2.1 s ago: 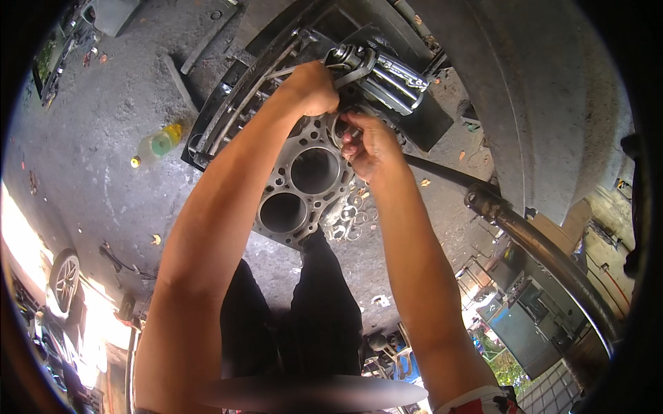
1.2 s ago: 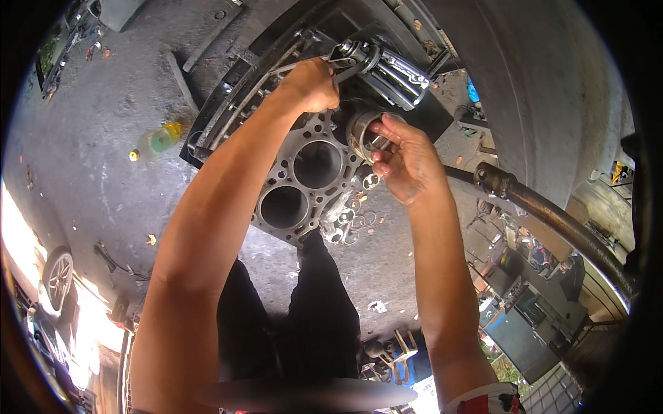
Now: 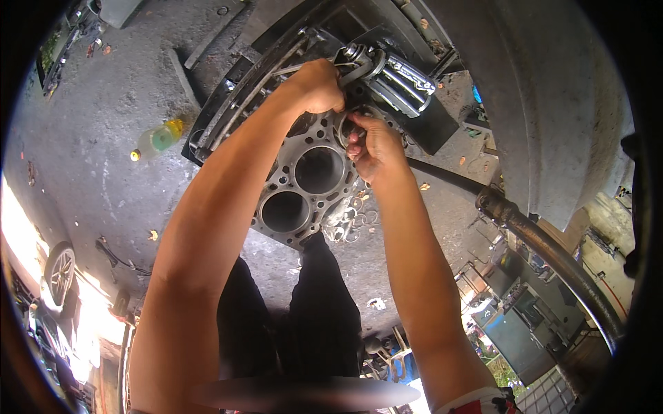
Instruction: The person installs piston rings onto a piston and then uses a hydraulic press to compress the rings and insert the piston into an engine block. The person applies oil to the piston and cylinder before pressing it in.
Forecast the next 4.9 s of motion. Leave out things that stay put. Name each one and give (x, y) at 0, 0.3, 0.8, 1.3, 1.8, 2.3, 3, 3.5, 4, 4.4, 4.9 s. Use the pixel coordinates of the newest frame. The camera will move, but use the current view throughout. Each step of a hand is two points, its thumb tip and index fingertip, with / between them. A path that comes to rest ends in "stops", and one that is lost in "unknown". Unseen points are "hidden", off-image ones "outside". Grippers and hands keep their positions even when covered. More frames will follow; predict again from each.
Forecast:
silver piston: (354, 128) (354, 126) (354, 127) (355, 126) (354, 127) (352, 128) (351, 126) (360, 130) (357, 170) (367, 176) (367, 176)
fanned feeler gauge blades: (354, 75) (355, 74) (355, 74) (356, 73) (358, 73) (355, 75) (357, 72) (339, 66) (259, 182) (290, 198) (301, 199)
left hand: (337, 110)/(333, 97) (337, 109)/(337, 98) (337, 108)/(336, 97) (338, 108)/(336, 97) (338, 108)/(333, 94) (338, 107)/(332, 93) (340, 102)/(329, 97) (345, 105)/(335, 95) (270, 177)/(273, 175) (297, 195)/(302, 191) (309, 196)/(313, 194)
right hand: (353, 113)/(354, 116) (351, 116)/(348, 117) (351, 115)/(351, 119) (350, 115)/(352, 119) (350, 114)/(353, 116) (353, 99)/(356, 112) (353, 100)/(358, 116) (367, 112)/(373, 123) (347, 172)/(351, 170) (326, 206)/(326, 195) (340, 203)/(343, 194)

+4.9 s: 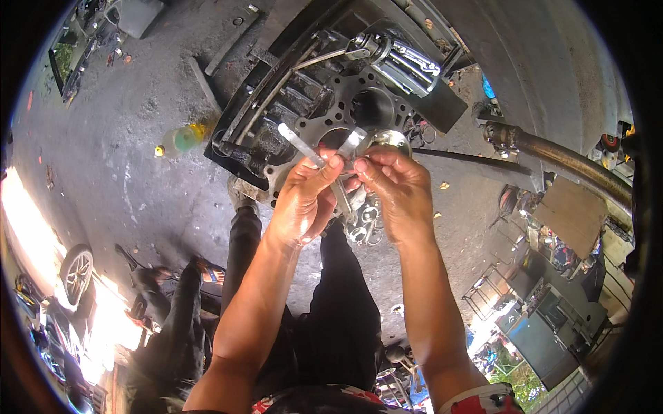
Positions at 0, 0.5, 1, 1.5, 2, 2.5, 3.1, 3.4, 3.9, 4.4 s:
fanned feeler gauge blades: (323, 166) (327, 168) (319, 202) (277, 196) (282, 203) (315, 204) (322, 218) (315, 217) (315, 219) (273, 219)
folded feeler gauge set: hidden hidden hidden (547, 174) (544, 178) (513, 257) (455, 254) (418, 252) (350, 245) (350, 235)
left hand: (330, 162)/(334, 160) (338, 164)/(345, 161) (324, 203)/(322, 201) (292, 201)/(294, 197) (298, 211)/(299, 204) (338, 215)/(333, 214) (350, 230)/(349, 224) (343, 229)/(339, 226) (342, 237)/(339, 236) (295, 228)/(295, 224)
right hand: (360, 167)/(362, 160) (352, 163)/(350, 153) (374, 143)/(375, 139) (552, 175)/(548, 177) (548, 186)/(541, 180) (536, 254)/(521, 234) (352, 231)/(347, 226) (347, 223)/(342, 215) (353, 222)/(346, 231) (359, 246)/(353, 209)

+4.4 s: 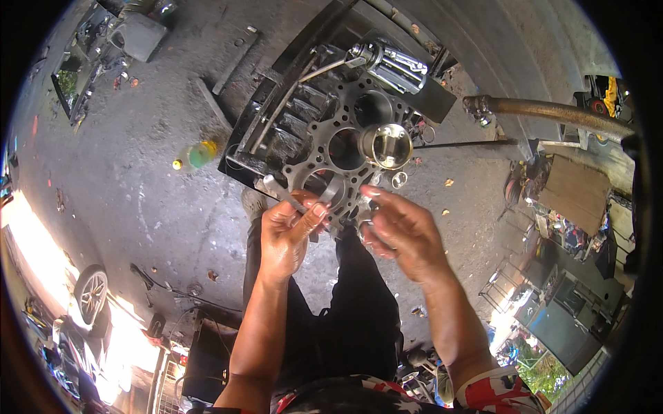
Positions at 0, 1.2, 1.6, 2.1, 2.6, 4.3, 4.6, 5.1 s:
silver piston: (386, 146) (386, 146) (386, 146) (386, 146) (386, 146) (386, 137) (389, 119) (375, 108)
fanned feeler gauge blades: (298, 205) (313, 241) (318, 224) (325, 230) (267, 234) (338, 96) (357, 75) (362, 72)
folded feeler gauge set: (367, 212) hidden (365, 234) (479, 209) (554, 187) hidden hidden hidden
left hand: (318, 212)/(318, 208) (331, 240)/(334, 238) (337, 229)/(337, 227) (350, 238)/(347, 238) (280, 236)/(276, 232) (349, 118)/(343, 113) (353, 102)/(346, 96) (352, 100)/(346, 98)
right hand: (376, 219)/(366, 191) (415, 158)/(414, 138) (369, 223)/(359, 208) (351, 229)/(350, 228) (563, 172)/(560, 162) (408, 123)/(398, 130) (398, 100)/(396, 108) (385, 89)/(382, 95)

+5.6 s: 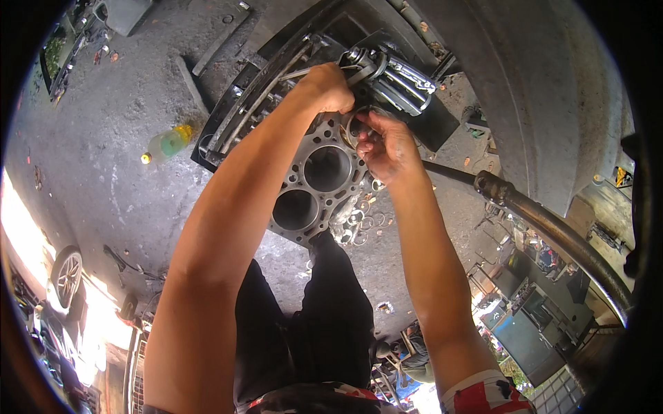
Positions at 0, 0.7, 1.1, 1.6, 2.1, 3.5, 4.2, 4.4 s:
fanned feeler gauge blades: (358, 77) (356, 77) (359, 76) (357, 78) (339, 74) (358, 83) (345, 76) (314, 76)
left hand: (344, 108)/(336, 102) (342, 111)/(339, 97) (343, 111)/(340, 97) (344, 108)/(341, 99) (332, 108)/(328, 102) (341, 110)/(339, 102) (339, 110)/(333, 104) (320, 111)/(311, 106)
right hand: (372, 111)/(367, 113) (356, 114)/(359, 116) (354, 114)/(357, 115) (345, 114)/(342, 112) (378, 128)/(375, 131) (361, 116)/(360, 118) (351, 115)/(352, 114) (366, 121)/(366, 124)

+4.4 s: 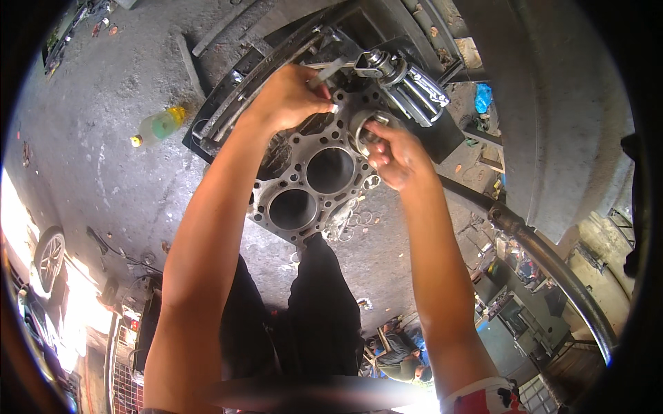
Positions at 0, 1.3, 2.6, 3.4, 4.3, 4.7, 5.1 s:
silver piston: (371, 132) (396, 203) (383, 283) (385, 315) (321, 284) (311, 242) (309, 215)
fanned feeler gauge blades: (328, 72) (231, 201) (343, 309) (342, 282) (291, 191) (278, 232) (279, 242)
left hand: (330, 110)/(320, 103) (236, 199)/(246, 200) (342, 301)/(368, 294) (345, 289)/(336, 284) (306, 197)/(283, 194) (306, 201)/(286, 206) (299, 206)/(286, 213)
right hand: (373, 124)/(373, 128) (424, 249)/(402, 200) (399, 296)/(385, 288) (384, 322)/(379, 311) (309, 288)/(312, 282) (298, 252)/(310, 243) (299, 219)/(308, 211)

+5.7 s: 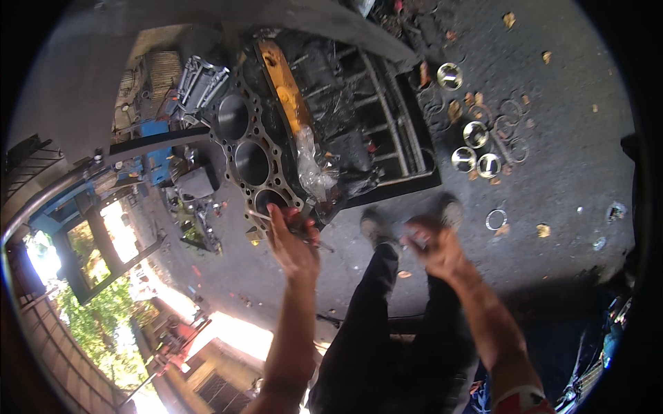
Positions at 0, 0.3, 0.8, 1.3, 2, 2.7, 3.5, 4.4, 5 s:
fanned feeler gauge blades: (290, 230) (410, 228) (406, 269) (322, 173) hidden hidden hidden hidden hidden
metal cylinder hone with rod handle: (201, 85) (201, 85) (201, 85) (201, 85) (201, 85) (207, 83) (201, 110) (204, 111) (212, 111)
left hand: (271, 206)/(294, 211) (395, 217)/(411, 209) (407, 276)/(405, 243) (305, 256)/(310, 220) (236, 200)/(251, 184) (231, 95)/(239, 89) (218, 122)/(212, 108) (216, 127)/(210, 106) (230, 126)/(214, 99)
right hand: (409, 237)/(415, 223) (422, 270)/(427, 253) (418, 304)/(427, 296) (328, 259)/(337, 225) (102, 18)/outside (222, 80)/(216, 62) (213, 131)/(213, 94) (231, 138)/(217, 94) (238, 138)/(213, 95)

